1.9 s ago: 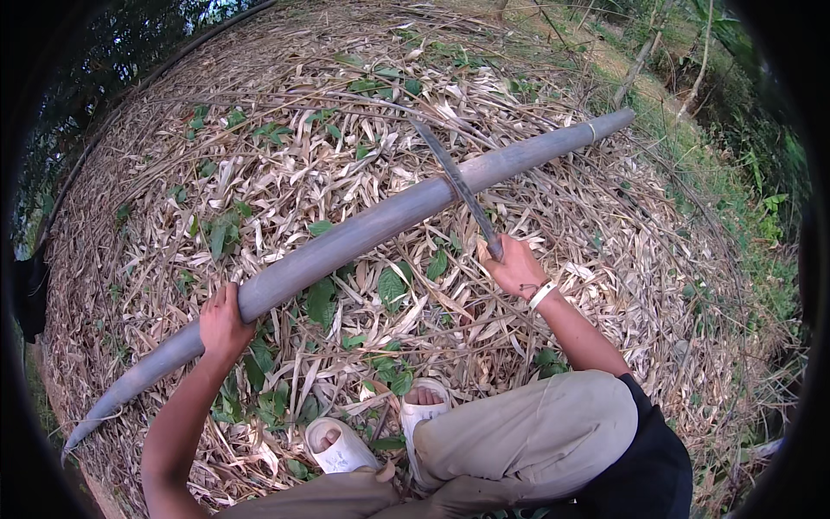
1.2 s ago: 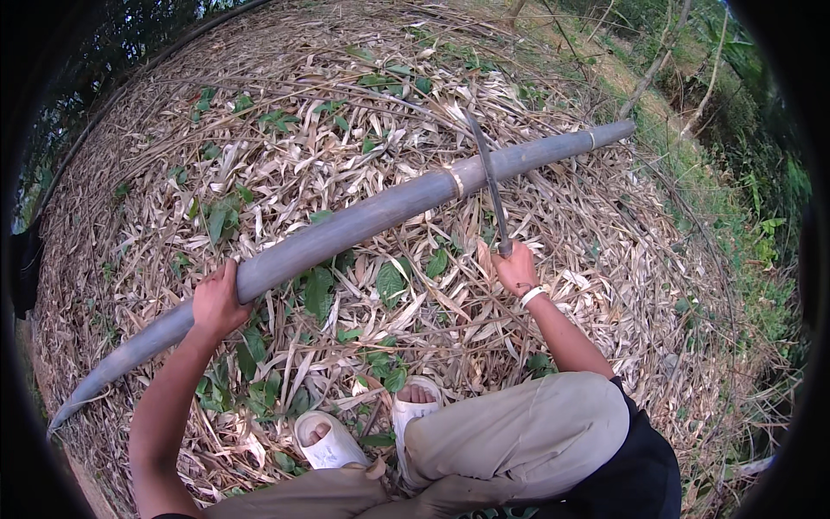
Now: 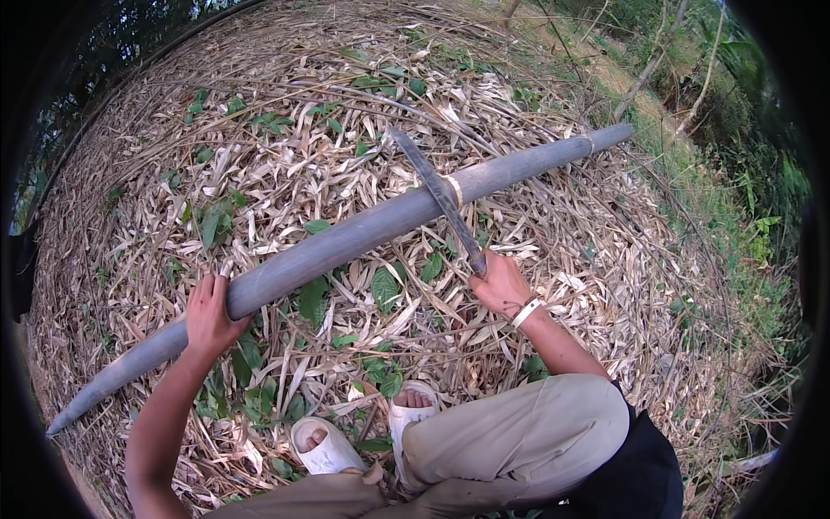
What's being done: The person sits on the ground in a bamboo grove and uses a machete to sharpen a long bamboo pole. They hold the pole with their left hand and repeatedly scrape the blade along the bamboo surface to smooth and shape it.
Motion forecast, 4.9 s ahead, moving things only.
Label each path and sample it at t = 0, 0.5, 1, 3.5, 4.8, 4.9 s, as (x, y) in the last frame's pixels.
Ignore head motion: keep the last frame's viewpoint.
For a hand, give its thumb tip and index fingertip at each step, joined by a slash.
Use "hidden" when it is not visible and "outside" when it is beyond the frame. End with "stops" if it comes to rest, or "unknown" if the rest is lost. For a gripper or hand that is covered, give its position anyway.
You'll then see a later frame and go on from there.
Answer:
long gray bamboo pole: (329, 248) (327, 233) (373, 223) (163, 294) (337, 205) (330, 206)
steel machete: (447, 206) (577, 217) (602, 181) hidden (448, 191) (433, 201)
left hand: (245, 318)/(222, 283) (166, 346)/(151, 317) (335, 258)/(329, 217) (227, 293)/(220, 261) (218, 301)/(199, 265) (214, 301)/(195, 266)
right hand: (477, 277)/(485, 273) (553, 266)/(556, 271) (556, 242)/(558, 253) (501, 230)/(516, 216) (485, 244)/(499, 244) (489, 237)/(503, 240)

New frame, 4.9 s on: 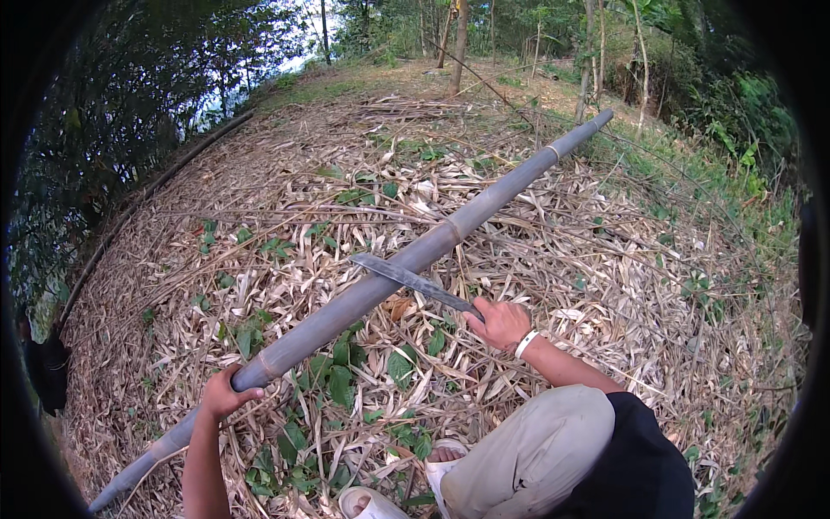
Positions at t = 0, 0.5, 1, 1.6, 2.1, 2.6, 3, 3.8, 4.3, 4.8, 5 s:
long gray bamboo pole: (344, 309) (359, 298) (360, 298) (367, 310) (354, 326) (353, 327) (354, 325) (344, 330) (350, 321) (355, 320) (356, 313)
steel machete: (423, 287) (477, 218) (523, 165) (501, 232) (511, 224) (460, 253) (473, 238) (467, 241) (583, 228) (530, 233) (495, 243)
left hand: (262, 395)/(241, 370) (267, 395)/(251, 368) (258, 399)/(249, 375) (271, 403)/(253, 376) (275, 403)/(254, 378) (274, 400)/(255, 380) (276, 400)/(259, 378) (268, 404)/(246, 379) (267, 403)/(249, 380) (272, 404)/(255, 373) (259, 400)/(253, 370)
right hand: (475, 302)/(491, 301) (505, 244)/(520, 254) (524, 180)/(532, 198) (516, 270)/(531, 276) (524, 254)/(540, 264) (484, 294)/(504, 292) (496, 272)/(517, 277) (512, 263)/(531, 263) (574, 243)/(583, 242) (539, 283)/(543, 275) (534, 292)/(540, 282)

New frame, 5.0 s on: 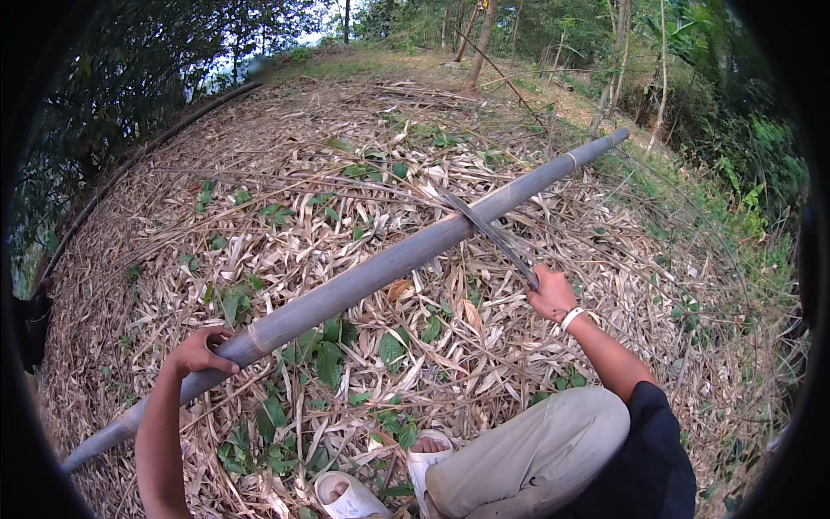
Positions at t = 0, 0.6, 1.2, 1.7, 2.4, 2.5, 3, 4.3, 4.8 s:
long gray bamboo pole: (342, 291) (241, 322) (195, 353) (183, 372) (176, 386) (176, 382) (199, 445) (438, 318) (468, 306)
steel machete: (494, 236) (461, 230) (494, 227) (307, 226) (320, 202) (348, 200) (493, 202) (262, 394) (286, 370)
left hand: (231, 373)/(228, 340) (233, 351)/(215, 330) (264, 328)/(253, 310) (268, 339)/(252, 315) (167, 419)/(153, 402) (176, 403)/(156, 382) (248, 447)/(234, 423) (230, 507)/(211, 465) (314, 479)/(298, 447)
right hand: (528, 290)/(534, 281) (502, 292)/(504, 267) (500, 239)/(500, 216) (380, 273)/(358, 243) (406, 251)/(389, 226) unknown

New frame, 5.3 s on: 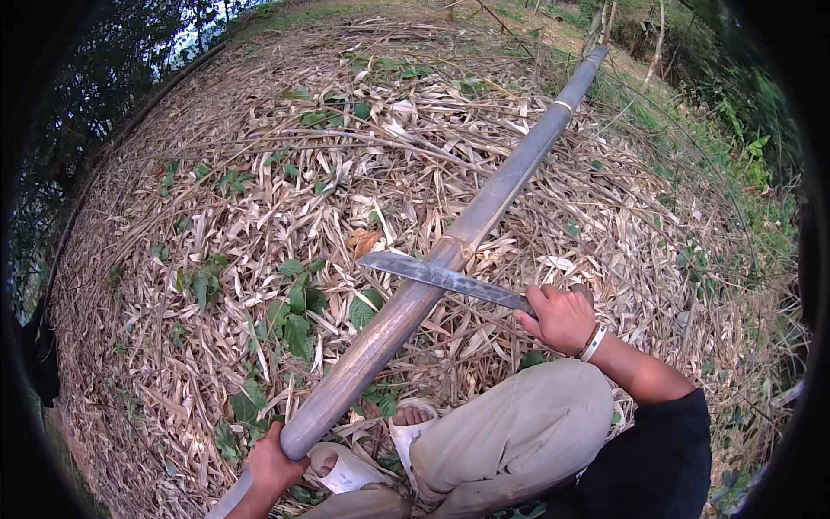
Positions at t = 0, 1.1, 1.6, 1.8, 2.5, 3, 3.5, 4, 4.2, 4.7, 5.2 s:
long gray bamboo pole: (434, 272) (432, 282) (421, 306) (419, 304) (447, 287) (453, 261) (453, 260) (448, 263) (450, 276) (447, 272) (446, 270)
steel machete: (460, 283) (454, 313) (493, 258) (480, 270) (451, 333) (499, 237) (531, 211) (502, 236) (500, 243) (561, 195) (556, 195)
left hand: (306, 460)/(285, 435) (304, 460)/(283, 435) (315, 452)/(284, 428) (314, 455)/(287, 428) (331, 465)/(305, 426) (351, 428)/(323, 387) (344, 432)/(316, 392) (343, 435)/(315, 395) (347, 433)/(320, 400) (354, 422)/(318, 394) (348, 420)/(317, 395)
right hand: (523, 302)/(541, 294) (522, 320)/(539, 316) (529, 312)/(544, 309) (524, 324)/(540, 318) (524, 341)/(542, 328) (550, 275)/(565, 274) (556, 268)/(569, 270) (547, 285)/(562, 286) (549, 280)/(566, 279) (567, 252)/(578, 262) (567, 241)/(582, 256)

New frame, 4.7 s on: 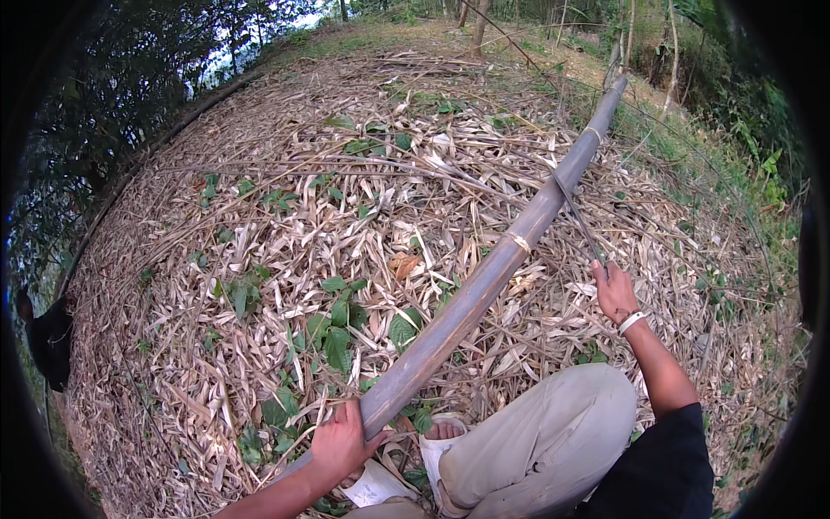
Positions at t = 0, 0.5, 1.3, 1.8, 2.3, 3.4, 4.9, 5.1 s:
steel machete: (580, 221) (576, 221) (547, 232) (564, 225) (523, 252) (534, 259) (533, 257) (506, 231)
left hand: (383, 434)/(348, 406) (378, 431)/(348, 407) (375, 431)/(352, 405) (386, 443)/(352, 415) (390, 443)/(345, 411) (391, 446)/(357, 421) stops
right hand: (586, 273)/(596, 283) (586, 263)/(600, 277) (567, 286)/(580, 296) (573, 270)/(588, 279) (556, 289)/(575, 292) (570, 302)/(587, 309) (566, 291)/(587, 295) (541, 264)/(566, 267)

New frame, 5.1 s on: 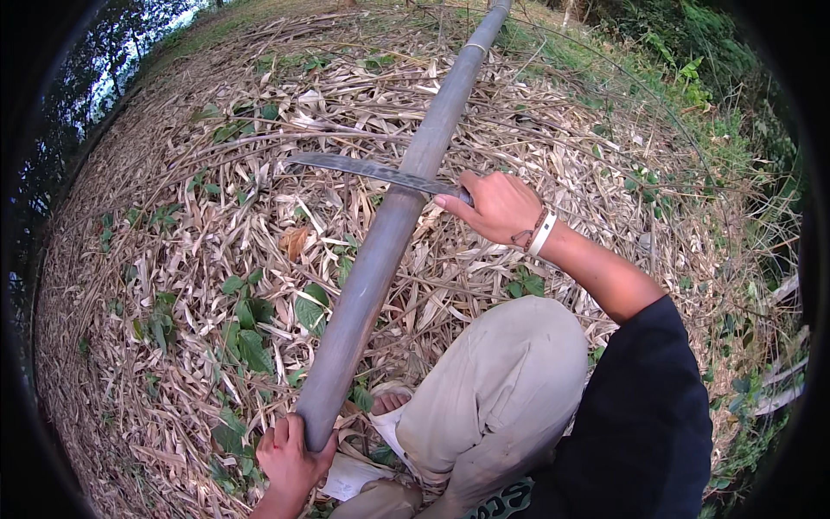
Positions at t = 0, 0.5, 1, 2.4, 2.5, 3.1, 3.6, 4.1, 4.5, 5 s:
long gray bamboo pole: (383, 249) (328, 396) (323, 420) (310, 469) (311, 470) (333, 403) (313, 425) (318, 439) stops
steel machete: (389, 175) (251, 338) (274, 361) (273, 357) (271, 359) (267, 364) (270, 353) (269, 362) stops
left hand: (330, 440)/(298, 426) (341, 435)/(307, 413) (301, 466)/(276, 447) outside outside outside outside outside outside outside
right hand: (438, 204)/(472, 200) (362, 375)/(322, 331) (370, 369)/(340, 346) (376, 362)/(341, 344) (377, 360)/(341, 344) (375, 364)/(339, 346) (371, 368)/(340, 345) (369, 367)/(339, 346) (357, 364)/(337, 352) (371, 371)/(340, 349)

